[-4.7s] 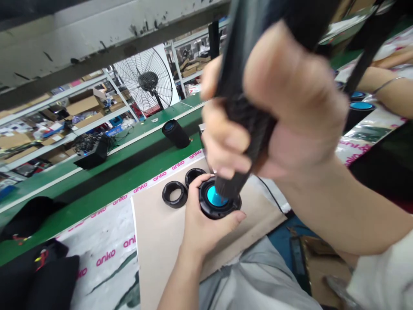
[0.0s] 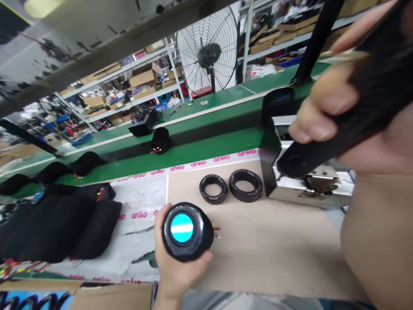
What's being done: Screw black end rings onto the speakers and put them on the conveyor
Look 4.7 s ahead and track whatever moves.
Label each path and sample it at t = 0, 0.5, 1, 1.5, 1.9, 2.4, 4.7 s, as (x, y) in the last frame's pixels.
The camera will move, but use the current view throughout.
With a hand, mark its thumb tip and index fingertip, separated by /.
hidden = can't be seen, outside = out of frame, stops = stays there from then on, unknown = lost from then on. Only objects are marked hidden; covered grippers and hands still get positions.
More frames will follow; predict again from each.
black electric screwdriver: hidden (238, 179) (254, 193) (257, 197) (231, 184) (334, 216) hidden
black cylindrical speaker: (187, 232) (202, 235) (204, 235) (214, 244) (210, 244) (202, 253) (231, 233)
left hand: (205, 245)/(163, 207) (218, 261)/(176, 210) (214, 283)/(184, 202) outside/(193, 204) (232, 286)/(199, 211) (231, 282)/(205, 211) (258, 248)/(216, 203)

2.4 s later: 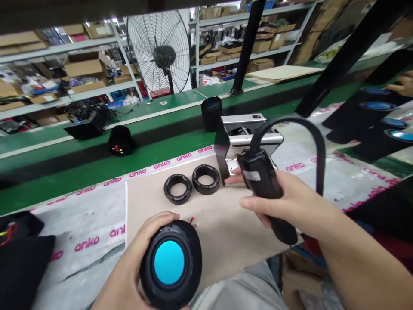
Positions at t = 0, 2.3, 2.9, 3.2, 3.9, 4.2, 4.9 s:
black electric screwdriver: (268, 194) hidden (224, 203) (218, 200) (230, 204) (226, 204) hidden
black cylindrical speaker: (171, 263) (192, 239) (195, 228) (194, 229) (197, 232) stops
black end ring: hidden hidden (194, 223) (194, 225) (198, 227) (197, 229) (196, 233)
left hand: (200, 288)/(170, 217) (221, 240)/(180, 205) (221, 248)/(170, 198) (224, 256)/(175, 198) (230, 271)/(182, 198) (228, 274)/(181, 200) (224, 253)/(192, 197)

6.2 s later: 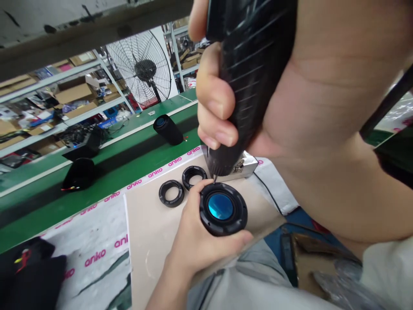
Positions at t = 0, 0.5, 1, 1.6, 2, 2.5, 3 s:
black electric screwdriver: hidden (205, 109) (261, 76) (267, 93) hidden (325, 73) (309, 74)

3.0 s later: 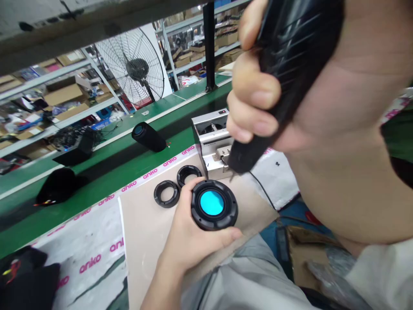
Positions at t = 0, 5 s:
black electric screwdriver: (287, 73) (172, 152)
black cylindrical speaker: (214, 207) (11, 224)
black cylindrical speaker: (148, 137) (117, 263)
left hand: (243, 231)/(203, 181) (163, 272)/(119, 230)

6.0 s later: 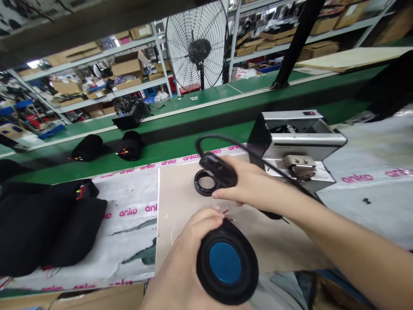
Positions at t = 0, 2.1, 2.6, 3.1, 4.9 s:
black electric screwdriver: (232, 179) (247, 170) (233, 224) hidden hidden
black cylindrical speaker: (226, 261) (217, 231) (218, 244) (219, 230) (222, 226)
black end ring: hidden (210, 180) (217, 239) (219, 225) (221, 223)
left hand: outside/(223, 221) (244, 271)/(212, 194) (262, 291)/(215, 187) (254, 281)/(214, 193) (257, 275)/(209, 191)
right hand: (215, 192)/(211, 168) (218, 207)/(212, 158) (231, 242)/(213, 214) unknown

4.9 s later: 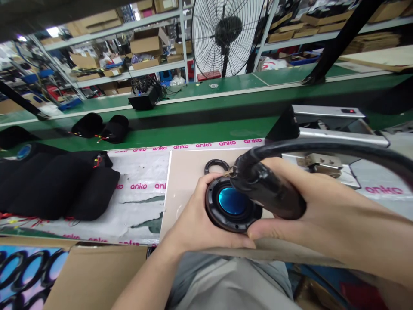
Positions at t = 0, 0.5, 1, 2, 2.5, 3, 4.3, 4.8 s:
black cylindrical speaker: (234, 207) (234, 206) (290, 203) (308, 201) (304, 201) (296, 199) (299, 200) (305, 210)
black end ring: (234, 203) (234, 205) (290, 202) (308, 200) (304, 199) (297, 197) (301, 198) (304, 206)
left hand: (264, 252)/(225, 173) (268, 244)/(224, 175) (321, 237)/(283, 171) (348, 240)/(304, 170) (341, 237)/(301, 171) (327, 228)/(289, 169) (380, 258)/(292, 172) (342, 234)/(289, 177)

